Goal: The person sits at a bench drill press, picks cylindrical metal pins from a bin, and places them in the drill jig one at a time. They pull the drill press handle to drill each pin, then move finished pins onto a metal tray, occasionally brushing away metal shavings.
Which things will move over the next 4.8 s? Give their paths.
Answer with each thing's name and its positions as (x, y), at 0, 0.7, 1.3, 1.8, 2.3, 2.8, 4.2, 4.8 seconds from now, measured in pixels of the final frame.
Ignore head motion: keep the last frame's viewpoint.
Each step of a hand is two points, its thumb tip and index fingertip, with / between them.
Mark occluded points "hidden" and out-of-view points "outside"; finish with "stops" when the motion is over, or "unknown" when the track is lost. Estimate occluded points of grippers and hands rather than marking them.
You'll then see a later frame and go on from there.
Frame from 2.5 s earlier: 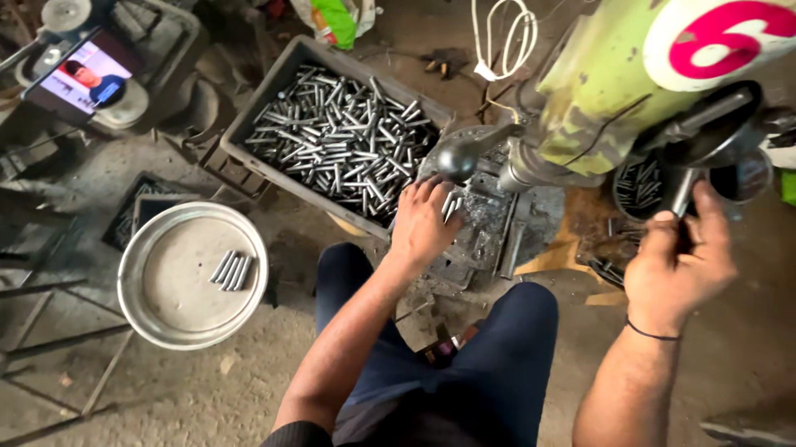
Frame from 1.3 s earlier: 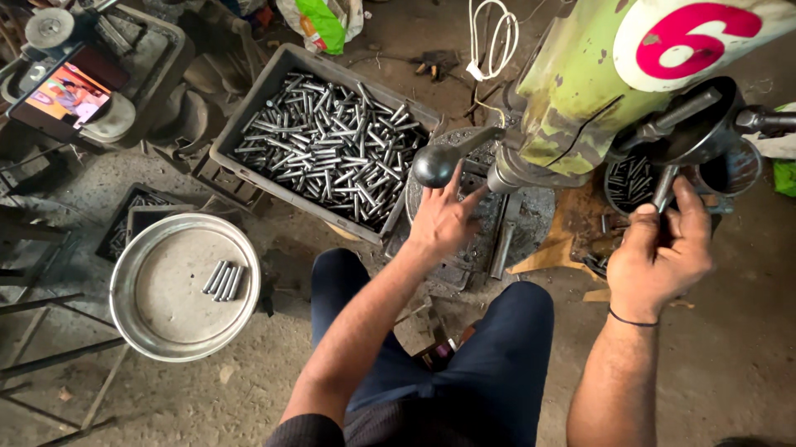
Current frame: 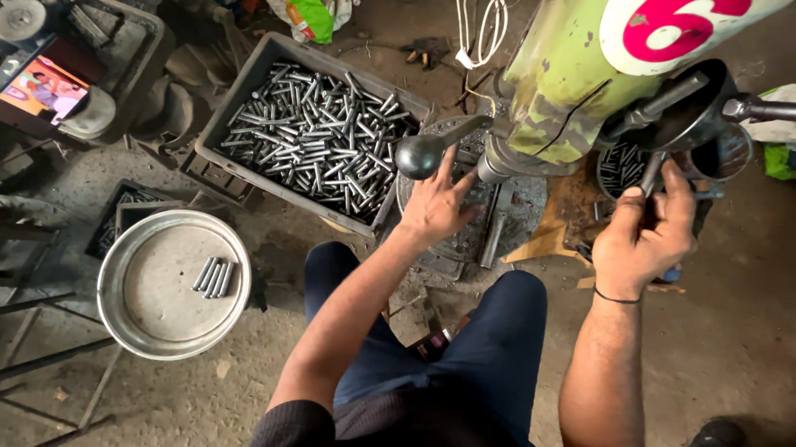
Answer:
left hand: (474, 210)/(473, 166) (469, 220)/(478, 185) (473, 217)/(478, 183) (507, 224)/(487, 179) (522, 216)/(493, 175) (432, 159)/(415, 127) (411, 169)/(398, 149) (403, 167)/(418, 167)
right hand: (635, 195)/(663, 170) (633, 193)/(665, 165) (632, 190)/(664, 164) (633, 190)/(664, 165) (632, 188)/(664, 162) (631, 185)/(663, 163) (632, 184)/(663, 159) (632, 174)/(663, 146)

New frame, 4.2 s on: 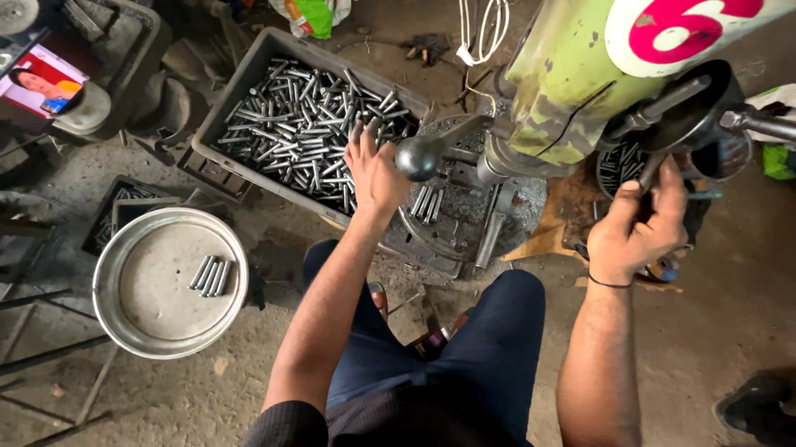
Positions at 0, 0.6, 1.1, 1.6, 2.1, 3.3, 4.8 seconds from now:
drill press feed handle: (650, 170) (649, 162) (787, 123) stops
flat-ended steel bar tool: (491, 238) (491, 238) (491, 238) (530, 238) (599, 250) (580, 238) (503, 216)
thin steel jig lever rod: (485, 222) (485, 222) (487, 215) (498, 208) (497, 194) hidden (490, 209)
left hand: (410, 167)/(397, 147) (402, 165)/(417, 166) (467, 267)/(478, 252) (501, 281)/(526, 268) (542, 244)/(556, 232) (538, 211)/(537, 201) (456, 263)/(468, 243)
right hand: (632, 185)/(663, 160) (632, 174)/(663, 146) (601, 266)/(590, 260) (541, 275)/(535, 256) (568, 270)/(569, 272) (537, 247)/(545, 241) (498, 240)/(506, 226)

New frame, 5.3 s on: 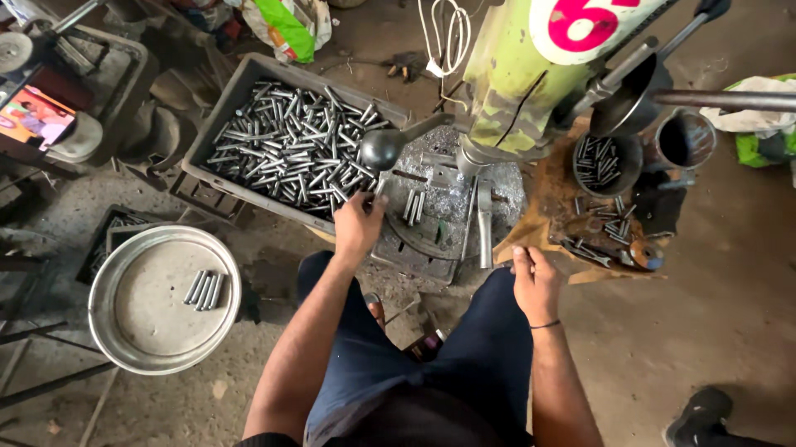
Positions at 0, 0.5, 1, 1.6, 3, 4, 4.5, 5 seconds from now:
drill press feed handle: (725, 99) (725, 99) (725, 99) (725, 99) (631, 159) stops
left hand: (381, 200)/(372, 200) (371, 207)/(371, 196) (414, 175)/(420, 162) (428, 185)/(425, 177) (458, 212)/(440, 168) (456, 212)/(439, 171) (449, 214)/(430, 169) (466, 218)/(440, 167)
right hand: (517, 249)/(515, 253) (529, 255)/(530, 254) (546, 258)/(546, 256) (554, 227)/(559, 220) (617, 189)/(638, 150) (619, 191)/(635, 157) (620, 194)/(633, 164) (621, 195)/(634, 165)

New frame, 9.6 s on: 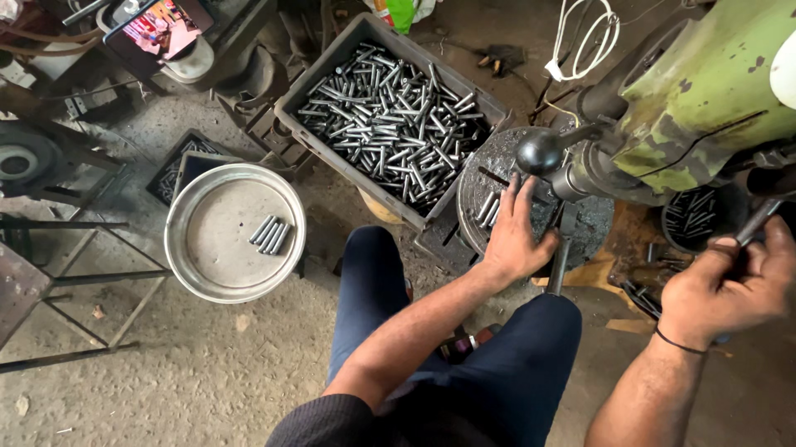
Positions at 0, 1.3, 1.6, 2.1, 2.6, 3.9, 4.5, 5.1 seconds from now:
drill press feed handle: (757, 222) (755, 220) (755, 220) (753, 219) (753, 219) hidden outside outside
flat-ended steel bar tool: (561, 257) (561, 257) (561, 257) (561, 257) (561, 257) (561, 257) (614, 279) (635, 297)
thin steel jig lever rod: hidden hidden hidden hidden hidden (544, 237) (561, 225) (556, 225)
left hand: (553, 235)/(527, 175) (551, 237)/(531, 178) (556, 239)/(537, 180) (549, 241)/(533, 181) (547, 241)/(533, 183) (523, 282)/(534, 254) (548, 298)/(562, 292) (576, 298)/(607, 294)
right hand: (726, 258)/(761, 224) (725, 250)/(757, 221) (726, 246)/(758, 221) (726, 247)/(759, 222) (725, 244)/(756, 218) (717, 357)/(705, 319) (599, 310)/(597, 291) (601, 319)/(609, 304)

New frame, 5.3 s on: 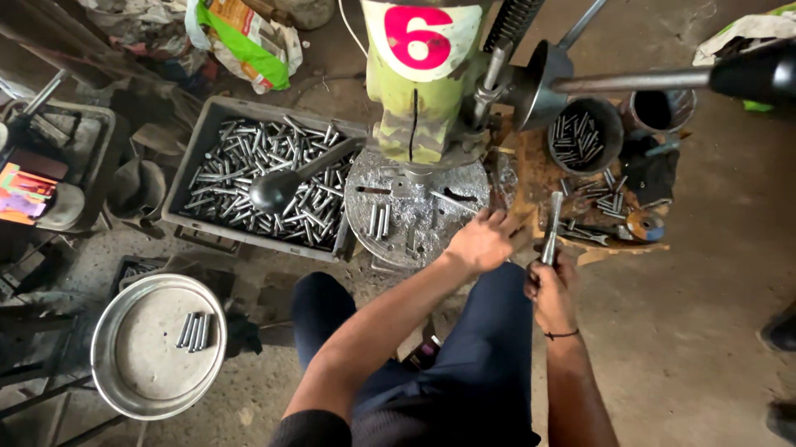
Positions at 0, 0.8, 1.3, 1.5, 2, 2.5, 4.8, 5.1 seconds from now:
flat-ended steel bar tool: (550, 233) (568, 229) (533, 232) (533, 219) (456, 227) (462, 229) stops
thin steel jig lever rod: (455, 204) (462, 197) (467, 193) (470, 191) (437, 227) stops
cylindrical metal pin: hidden hidden hidden hidden hidden (389, 191) (394, 164) (365, 170)
left hand: (506, 248)/(525, 233) (520, 210)/(519, 194) (512, 213)/(520, 195) (520, 243)/(537, 224) (384, 236)/(371, 225) (376, 202)/(375, 199) (379, 169)/(374, 148) (353, 182)/(356, 162)
right hand: (536, 264)/(539, 250) (529, 244)/(530, 250) (513, 251)/(517, 249) (539, 249)/(534, 233) (467, 238)/(474, 223) (521, 242)/(525, 233) (547, 204)/(551, 200) (578, 237)/(581, 235)

